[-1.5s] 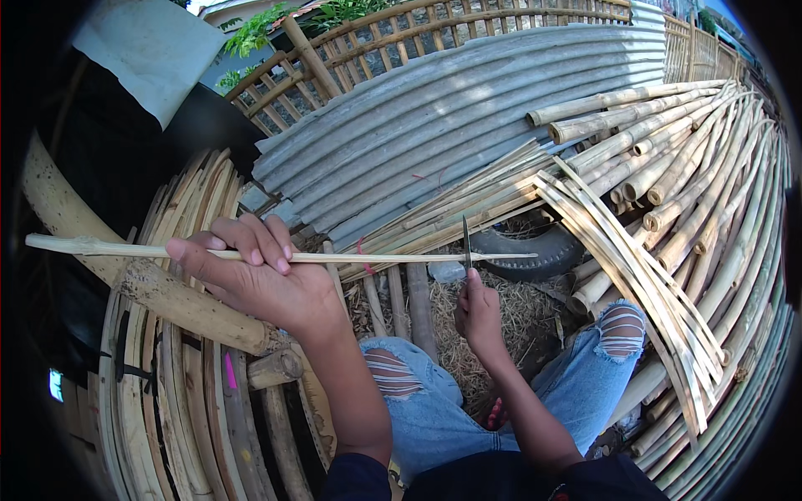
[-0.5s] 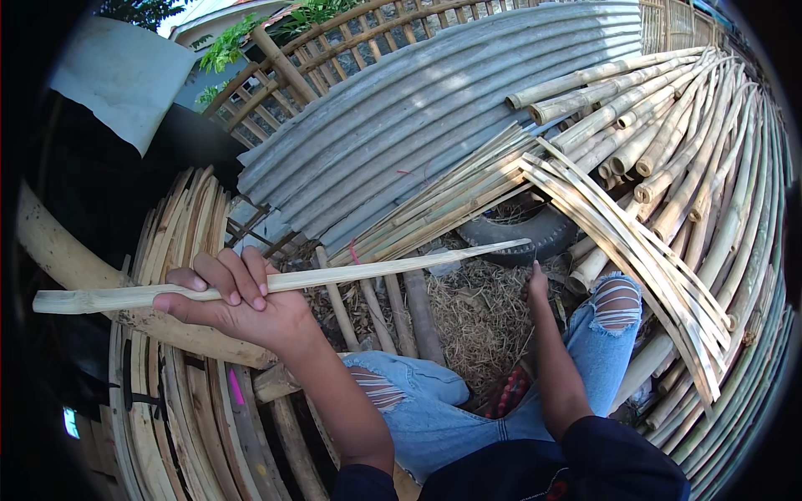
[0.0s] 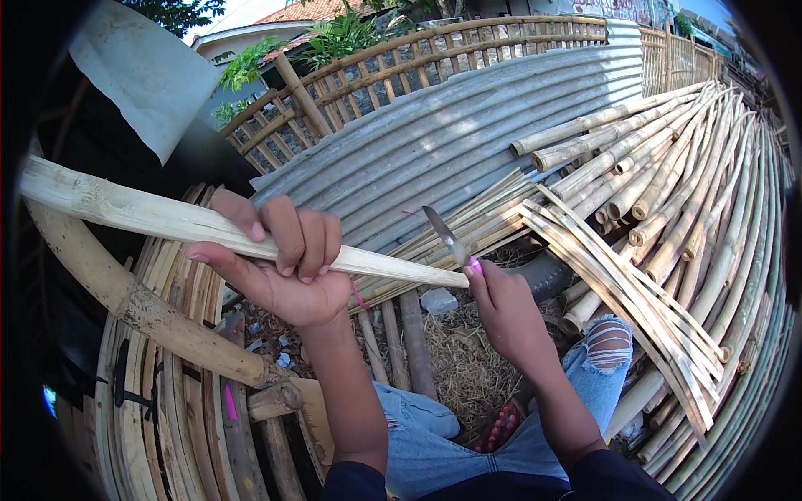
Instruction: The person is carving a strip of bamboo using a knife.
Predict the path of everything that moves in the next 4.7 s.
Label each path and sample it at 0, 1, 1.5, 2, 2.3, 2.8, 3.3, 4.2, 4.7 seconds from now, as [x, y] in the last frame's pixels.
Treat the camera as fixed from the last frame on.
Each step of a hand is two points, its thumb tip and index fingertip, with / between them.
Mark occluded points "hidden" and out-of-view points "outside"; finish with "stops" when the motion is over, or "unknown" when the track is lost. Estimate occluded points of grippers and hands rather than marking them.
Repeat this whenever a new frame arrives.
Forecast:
flat pale bamboo strip: [341, 258] [367, 278] [362, 294] [366, 285] [365, 279] [365, 279] [348, 272] [330, 229] [343, 250]
pink-handled knife: [466, 259] [501, 281] [490, 296] [521, 294] [530, 302] [512, 294] [521, 301] [473, 271] [482, 290]
left hand: [186, 253]/[253, 233] [163, 290]/[216, 270] [168, 310]/[212, 298] [172, 295]/[210, 284] [174, 282]/[211, 274] [171, 275]/[203, 269] [163, 269]/[205, 266] [207, 189]/[257, 201] [187, 219]/[248, 220]
right hand: [471, 270]/[479, 286] [502, 282]/[507, 291] [491, 302]/[494, 308] [521, 299]/[525, 303] [526, 303]/[529, 309] [511, 299]/[513, 302] [516, 303]/[519, 309] [473, 278]/[477, 290] [480, 298]/[482, 308]

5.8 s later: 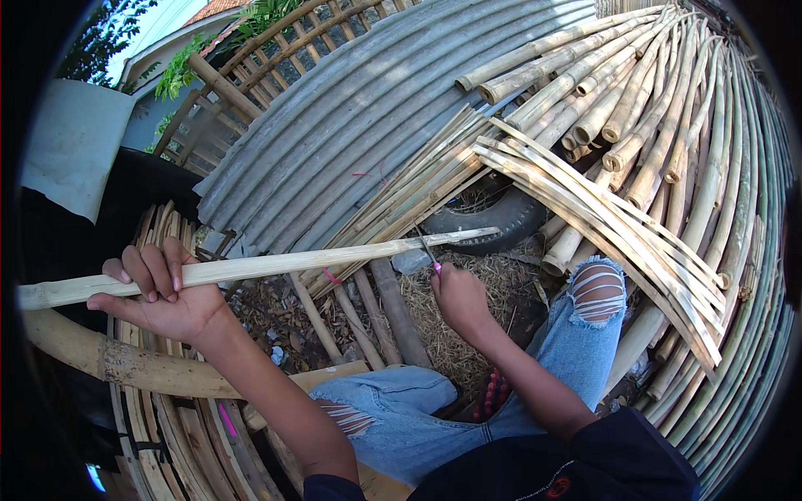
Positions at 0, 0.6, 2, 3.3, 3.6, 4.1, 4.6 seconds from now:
flat pale bamboo strip: [282, 263] [306, 259] [308, 271] [284, 252] [210, 222] [225, 340] [250, 341]
pink-handled knife: [435, 263] [480, 252] [467, 248] [485, 236] [497, 227] [397, 298] [495, 251]
left hand: [86, 304]/[125, 279] [73, 324]/[115, 288] [89, 330]/[103, 313] [73, 293]/[90, 283] [90, 250]/[129, 226] [125, 381]/[153, 353] [126, 395]/[154, 365]
right hand: [435, 273]/[445, 279] [475, 254]/[480, 266] [468, 254]/[473, 266] [483, 250]/[487, 248] [494, 231]/[499, 238] [394, 304]/[403, 308] [491, 253]/[493, 259]

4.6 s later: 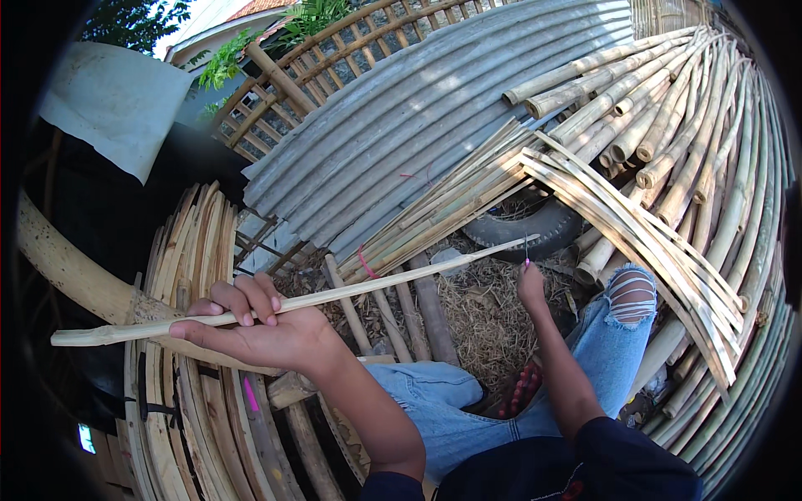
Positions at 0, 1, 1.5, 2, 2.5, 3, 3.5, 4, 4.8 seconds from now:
flat pale bamboo strip: [320, 297] [349, 226] [353, 219] [359, 215] [350, 218] [344, 220] [368, 219] [356, 242] [293, 189]
pink-handled knife: [526, 261] [480, 318] [504, 253] [522, 248] [513, 255] [537, 252] [514, 243] [509, 256] [493, 257]
left hand: [173, 336]/[215, 309] [150, 221]/[199, 211] [147, 204]/[200, 196] [148, 198]/[198, 191] [158, 190]/[200, 192] [152, 218]/[192, 212] [143, 236]/[202, 226] [134, 280]/[181, 264] [161, 191]/[215, 170]
right hand: [523, 262]/[525, 268] [481, 315]/[488, 328] [500, 254]/[501, 265] [517, 250]/[518, 258] [512, 257]/[512, 264] [537, 250]/[539, 260] [510, 241]/[514, 254] [510, 258]/[512, 268] [494, 258]/[508, 271]

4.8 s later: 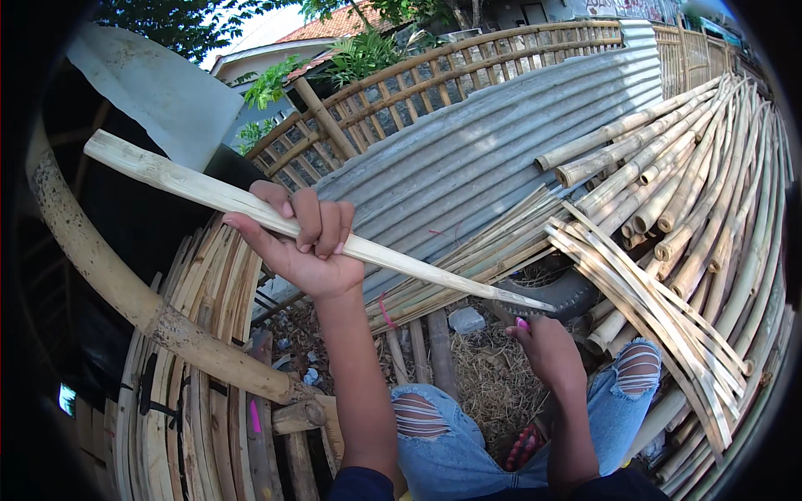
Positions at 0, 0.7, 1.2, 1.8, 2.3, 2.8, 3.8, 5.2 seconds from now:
flat pale bamboo strip: [357, 248] [426, 309] [433, 322] [430, 301] [402, 319] [418, 343] [435, 318] [409, 302]
pink-handled knife: [519, 322] [515, 323] [499, 326] [504, 322] [439, 325] [518, 334] [517, 327] [492, 320]
left hand: [227, 221]/[284, 214] [217, 330]/[312, 295] [193, 342]/[277, 319] [193, 286]/[257, 269] [183, 332]/[232, 319] [219, 391]/[255, 377] [184, 346]/[251, 318] [197, 275]/[256, 266]
right hand: [520, 323]/[531, 336] [512, 330]/[516, 341] [500, 335]/[501, 346] [503, 328]/[505, 334] [462, 348]/[466, 348] [515, 345]/[525, 352] [513, 343]/[515, 349] [490, 325]/[489, 333]

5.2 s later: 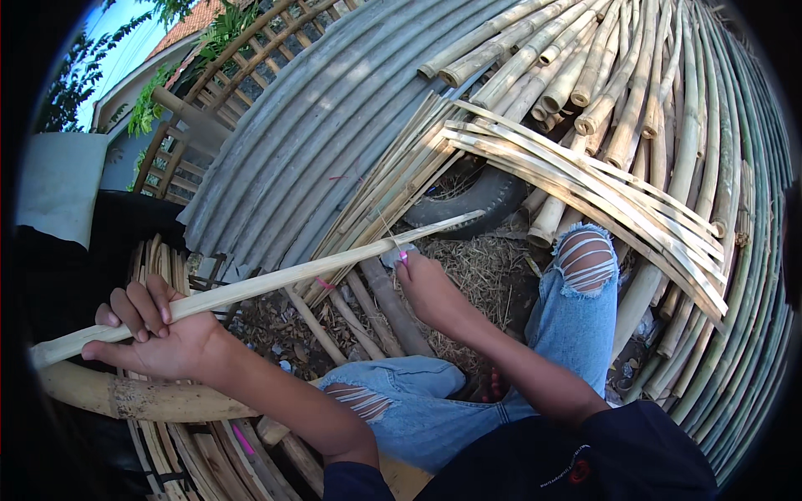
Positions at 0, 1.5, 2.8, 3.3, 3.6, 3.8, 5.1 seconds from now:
flat pale bamboo strip: [276, 279] [260, 289] [249, 308] [245, 320] [225, 273] [207, 244] [479, 151]
pink-handled knife: [401, 253] [390, 272] [430, 254] [485, 229] [422, 194] [374, 190] [616, 200]
left hand: [84, 356]/[114, 320] [101, 373]/[125, 337] [110, 392]/[133, 359] [106, 410]/[129, 367] unknown
right hand: [399, 260]/[405, 268] [393, 274]/[405, 282] [429, 255]/[440, 269] [477, 239]/[484, 240] [407, 223]/[433, 204] [364, 238]/[385, 199] [594, 214]/[608, 208]

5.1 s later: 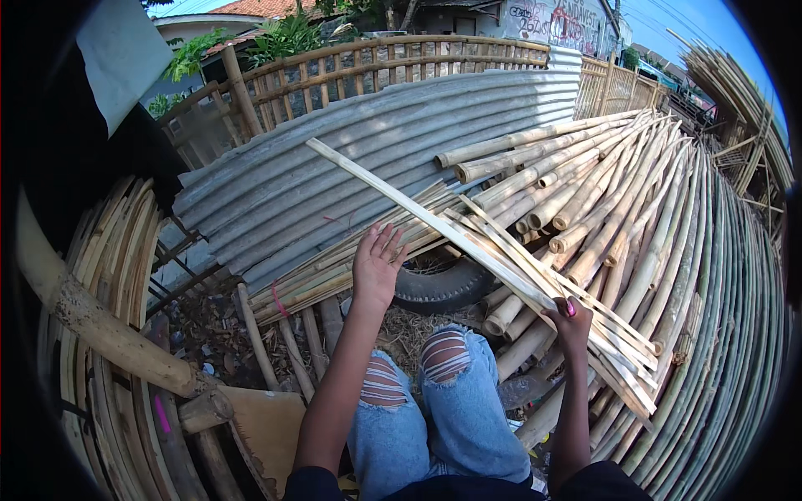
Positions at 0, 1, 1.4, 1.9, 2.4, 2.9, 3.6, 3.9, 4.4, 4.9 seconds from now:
flat pale bamboo strip: [466, 244] [544, 289] [549, 285] [549, 285] [549, 285] [549, 285] [549, 285] [549, 285] hidden hidden
pink-handled knife: [568, 304] [560, 277] [410, 264] [422, 293] [402, 305] [421, 285] [414, 283] [420, 288] [420, 299] [415, 305]
left hand: [374, 231]/[379, 226] [428, 262]/[440, 265] [370, 269]/[397, 265] [358, 282]/[378, 282] [420, 309]/[417, 276] [353, 299]/[338, 288] [373, 294]/[364, 280] [332, 278]/[357, 258] [392, 310]/[386, 317] [365, 288]/[371, 294]
right hand: [547, 312]/[560, 310] [552, 274]/[542, 286] [397, 252]/[381, 278] [419, 272]/[405, 279] [387, 318]/[378, 315] [416, 273]/[391, 273] [413, 273]/[385, 271] [418, 278]/[399, 278] [418, 284]/[411, 299] [407, 304]/[410, 318]

